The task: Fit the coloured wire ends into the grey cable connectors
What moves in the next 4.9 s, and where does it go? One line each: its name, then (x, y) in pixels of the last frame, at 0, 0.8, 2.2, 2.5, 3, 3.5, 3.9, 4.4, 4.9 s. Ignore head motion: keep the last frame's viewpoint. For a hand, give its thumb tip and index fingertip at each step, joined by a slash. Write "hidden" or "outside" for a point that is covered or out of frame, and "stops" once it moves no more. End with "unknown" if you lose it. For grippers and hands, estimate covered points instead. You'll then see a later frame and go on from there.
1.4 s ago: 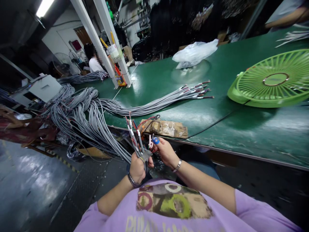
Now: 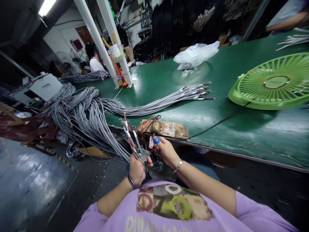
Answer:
right hand: (155, 136)/(155, 143) (155, 136)/(151, 141) (156, 160)/(154, 158) (150, 156)/(153, 156) (150, 154)/(153, 156) (154, 136)/(150, 140) (154, 135)/(150, 139) (155, 139)/(152, 142) (153, 136)/(150, 138)

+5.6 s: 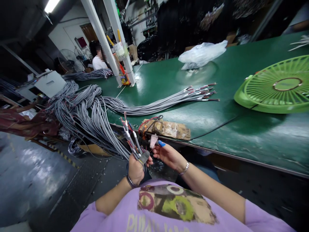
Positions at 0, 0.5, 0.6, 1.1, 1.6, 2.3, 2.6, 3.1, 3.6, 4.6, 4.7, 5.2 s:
bunch of grey cables with coloured wire ends: (135, 148) (134, 145) (134, 145) (137, 145) (135, 148) (142, 153) (142, 158) (115, 154) (84, 151) (139, 150) (138, 150) (135, 148)
single grey cable: hidden hidden hidden hidden hidden hidden hidden (152, 166) (162, 153) hidden hidden hidden
left hand: (148, 152)/(148, 155) (148, 149)/(144, 151) (149, 148)/(144, 151) (151, 149)/(146, 152) (146, 152)/(145, 155) (154, 169)/(149, 155) (152, 171)/(150, 161) (128, 158)/(129, 158) (96, 147)/(99, 154) (150, 159)/(149, 166) (150, 157)/(149, 161) (147, 155)/(146, 157)
right hand: (158, 142)/(155, 145) (156, 137)/(152, 143) (156, 136)/(152, 143) (155, 136)/(152, 139) (161, 139)/(157, 145) (146, 166)/(147, 163) (149, 167)/(150, 166) (164, 158)/(164, 158) (183, 153)/(183, 153) (150, 157)/(153, 158) (151, 157)/(154, 158) (150, 159)/(153, 161)

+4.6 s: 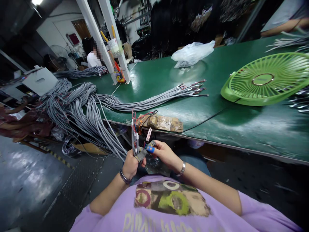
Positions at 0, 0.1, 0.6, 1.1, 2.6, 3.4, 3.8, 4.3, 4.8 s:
bunch of grey cables with coloured wire ends: (136, 144) (135, 143) (132, 142) (140, 141) (137, 142) (138, 138) stops
left hand: (146, 151)/(146, 158) (146, 150)/(146, 154) (143, 148)/(143, 150) (150, 151)/(148, 153) (148, 149)/(147, 154) (146, 144)/(144, 147) (148, 145)/(147, 147) (147, 147)/(145, 150) (148, 145)/(147, 148)
right hand: (146, 149)/(149, 150) (147, 149)/(150, 150) (146, 151)/(149, 153) (145, 147)/(148, 150) (145, 144)/(147, 148) (151, 130)/(149, 138) (151, 127)/(147, 133) (154, 129)/(148, 135) (152, 131)/(151, 137)

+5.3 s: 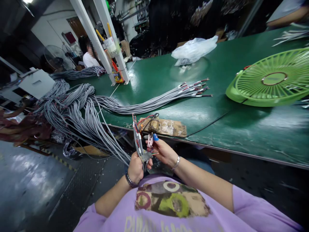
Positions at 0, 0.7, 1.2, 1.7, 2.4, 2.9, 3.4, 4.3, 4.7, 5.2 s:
bunch of grey cables with coloured wire ends: (139, 146) (135, 145) (137, 146) (133, 146) (135, 146) (132, 146) (133, 146) (132, 148) (143, 149) (136, 144)
left hand: (150, 152)/(148, 155) (147, 152)/(147, 155) (149, 153)/(148, 155) (146, 153)/(147, 156) (148, 153)/(147, 156) (146, 152)/(146, 156) (147, 152)/(147, 154) (145, 154)/(145, 158) (153, 158)/(152, 163) (149, 152)/(149, 155)
right hand: (153, 134)/(149, 139) (153, 135)/(149, 140) (153, 134)/(149, 138) (153, 137)/(150, 140) (154, 135)/(149, 139) (154, 136)/(149, 140) (153, 136)/(149, 139) (152, 141)/(148, 148) (148, 157)/(151, 158) (152, 136)/(150, 143)

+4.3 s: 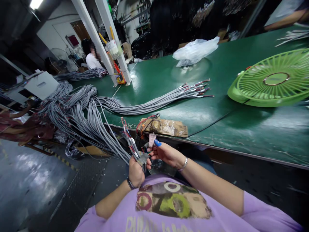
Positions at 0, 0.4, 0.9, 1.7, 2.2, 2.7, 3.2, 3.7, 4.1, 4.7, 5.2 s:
bunch of grey cables with coloured wire ends: (133, 148) (144, 148) (137, 144) (140, 143) (138, 146) (141, 143) (140, 146) (144, 147) (146, 148) (134, 147) (142, 148)
left hand: (147, 153)/(147, 158) (154, 158)/(153, 162) (150, 151)/(150, 154) (152, 150)/(152, 153) (150, 154)/(150, 158) (152, 149)/(151, 152) (151, 153)/(152, 156) (154, 157)/(154, 161) (157, 160)/(156, 164) (146, 152)/(148, 158) (152, 157)/(153, 162)
right hand: (153, 141)/(149, 147) (149, 156)/(152, 158) (153, 135)/(151, 142) (156, 134)/(150, 141) (155, 136)/(151, 143) (154, 134)/(147, 138) (155, 147)/(154, 152) (154, 151)/(155, 153) (150, 155)/(153, 157) (150, 153)/(154, 156) (147, 154)/(150, 156)

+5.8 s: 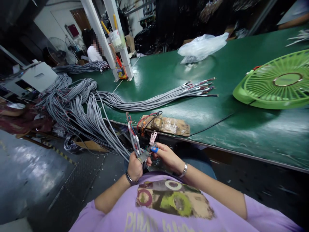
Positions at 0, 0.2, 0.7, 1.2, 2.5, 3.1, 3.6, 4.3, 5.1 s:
bunch of grey cables with coloured wire ends: (135, 144) (135, 142) (139, 144) (136, 144) (135, 144) (141, 141) (136, 143) (138, 142) (139, 145)
left hand: (148, 151)/(149, 158) (148, 149)/(150, 156) (151, 151)/(152, 158) (149, 151)/(151, 157) (148, 150)/(149, 155) (153, 148)/(153, 151) (149, 149)/(151, 155) (150, 146)/(151, 151) (151, 153)/(152, 159)
right hand: (151, 147)/(153, 152) (157, 138)/(154, 145) (151, 148)/(152, 151) (151, 147)/(153, 150) (156, 142)/(155, 148) (156, 132)/(152, 140) (155, 133)/(151, 138) unknown

